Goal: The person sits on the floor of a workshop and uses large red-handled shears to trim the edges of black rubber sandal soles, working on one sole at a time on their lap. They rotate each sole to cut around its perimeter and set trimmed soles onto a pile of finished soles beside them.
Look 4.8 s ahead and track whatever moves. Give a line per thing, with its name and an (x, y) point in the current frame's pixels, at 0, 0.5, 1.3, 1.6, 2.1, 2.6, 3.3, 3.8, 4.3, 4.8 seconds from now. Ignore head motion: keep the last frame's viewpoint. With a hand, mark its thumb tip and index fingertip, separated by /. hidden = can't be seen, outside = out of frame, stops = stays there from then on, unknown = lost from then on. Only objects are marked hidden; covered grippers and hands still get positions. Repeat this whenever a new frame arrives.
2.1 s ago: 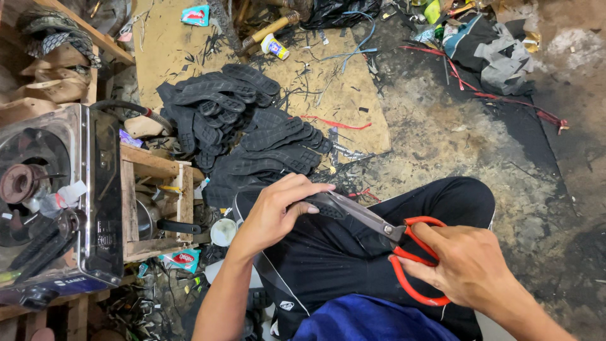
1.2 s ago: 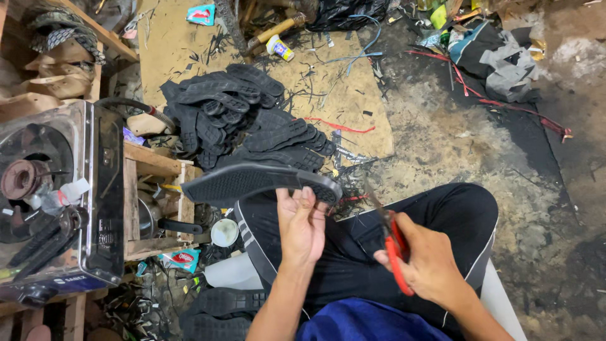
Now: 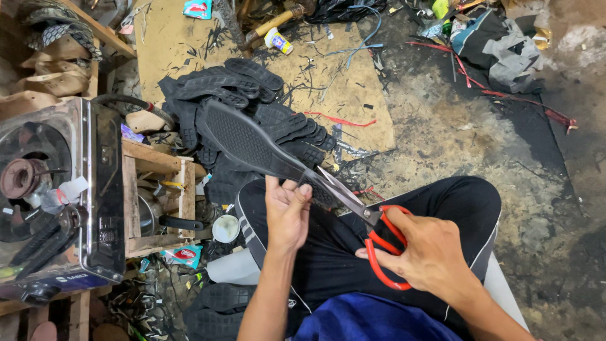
red-handled shears: (369, 216) (367, 219) (357, 236) (357, 234) (355, 236) (352, 222) (352, 241) (348, 229) (351, 212) (352, 240)
black rubber sole: (267, 153) (268, 149) (276, 178) (287, 185) (294, 195) (303, 198) (294, 197) (305, 200) (309, 201) (299, 200)
left hand: (309, 186)/(285, 154) (307, 189)/(281, 148) (300, 197)/(289, 172) (305, 209)/(292, 179) (296, 199)/(292, 181) (306, 204)/(304, 187) (289, 195)/(279, 174) (301, 198)/(296, 177) (307, 202)/(300, 173) (301, 201)/(287, 177)
right hand: (361, 255)/(389, 222) (370, 248)/(381, 216) (360, 258)/(372, 255) (355, 254)/(371, 254) (354, 252)/(358, 255) (353, 241)/(368, 243) (353, 267)/(358, 243) (348, 252)/(356, 237) (352, 234)/(367, 224) (355, 263)/(358, 238)

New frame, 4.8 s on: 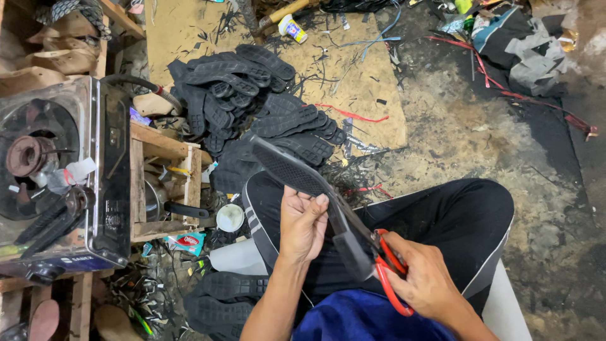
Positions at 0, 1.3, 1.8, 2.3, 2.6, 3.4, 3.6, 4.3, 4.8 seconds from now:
red-handled shears: (374, 242) (373, 218) (377, 217) (380, 222) (383, 224) (400, 209) (400, 213) (443, 226) (443, 226)
black rubber sole: (322, 197) (334, 212) (333, 211) (344, 215) (345, 220) (370, 221) (368, 220) (384, 222) (393, 224)
left hand: (324, 199)/(310, 172) (322, 191)/(312, 162) (323, 194)/(311, 171) (324, 195)/(315, 172) (325, 198)/(316, 174) (357, 207)/(353, 185) (357, 207)/(353, 185) (359, 205)/(365, 189) (365, 208)/(372, 192)
right hand: (377, 267)/(380, 240) (367, 247)/(387, 218) (371, 247)/(394, 226) (374, 252)/(397, 230) (379, 255)/(398, 226) (394, 244)/(417, 213) (394, 248)/(414, 215) (442, 265)/(456, 213) (448, 262)/(466, 217)

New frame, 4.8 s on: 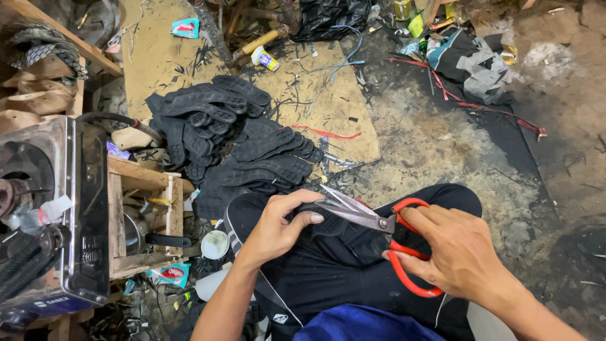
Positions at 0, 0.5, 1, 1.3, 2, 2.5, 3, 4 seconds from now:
red-handled shears: (384, 224) (387, 224) (391, 221) (386, 225) (394, 228) (420, 206) (435, 237) (391, 239)
black rubber sole: (343, 227) (341, 224) (337, 221) (341, 227) (346, 225) (336, 208) (382, 238) (355, 222)
left hand: (318, 216)/(323, 201) (313, 212)/(322, 196) (312, 210)/(317, 198) (312, 211)/(319, 199) (313, 211)/(322, 198) (317, 207)/(320, 191) (370, 226)/(369, 207) (332, 195)/(325, 184)
right hand: (391, 255)/(402, 215) (394, 255)/(409, 220) (398, 251)/(407, 211) (397, 259)/(405, 215) (404, 262)/(412, 217) (427, 244)/(435, 213) (433, 271)/(435, 268) (384, 271)/(407, 242)

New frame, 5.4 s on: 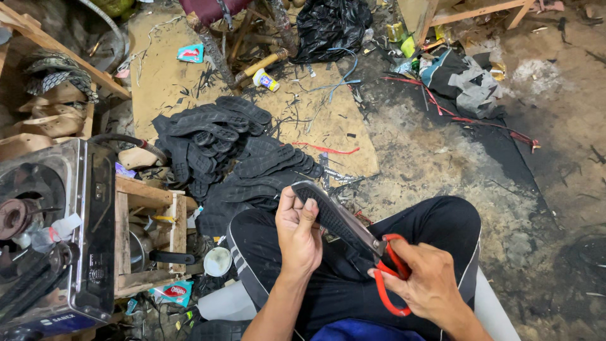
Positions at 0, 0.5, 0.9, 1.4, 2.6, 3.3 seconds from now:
red-handled shears: (377, 245) (386, 241) (389, 242) (408, 222) (369, 227) (368, 232)
black rubber sole: (339, 227) (344, 236) (345, 234) (306, 164) (310, 195) (311, 194)
left hand: (314, 200)/(308, 189) (329, 211)/(324, 199) (336, 217)/(333, 207) (329, 204)/(318, 178) (331, 210)/(310, 183) (326, 208)/(307, 183)
right hand: (374, 275)/(391, 251) (385, 270)/(399, 244) (389, 268)/(400, 242) (403, 242)/(398, 242) (357, 266)/(376, 222) (357, 270)/(374, 230)

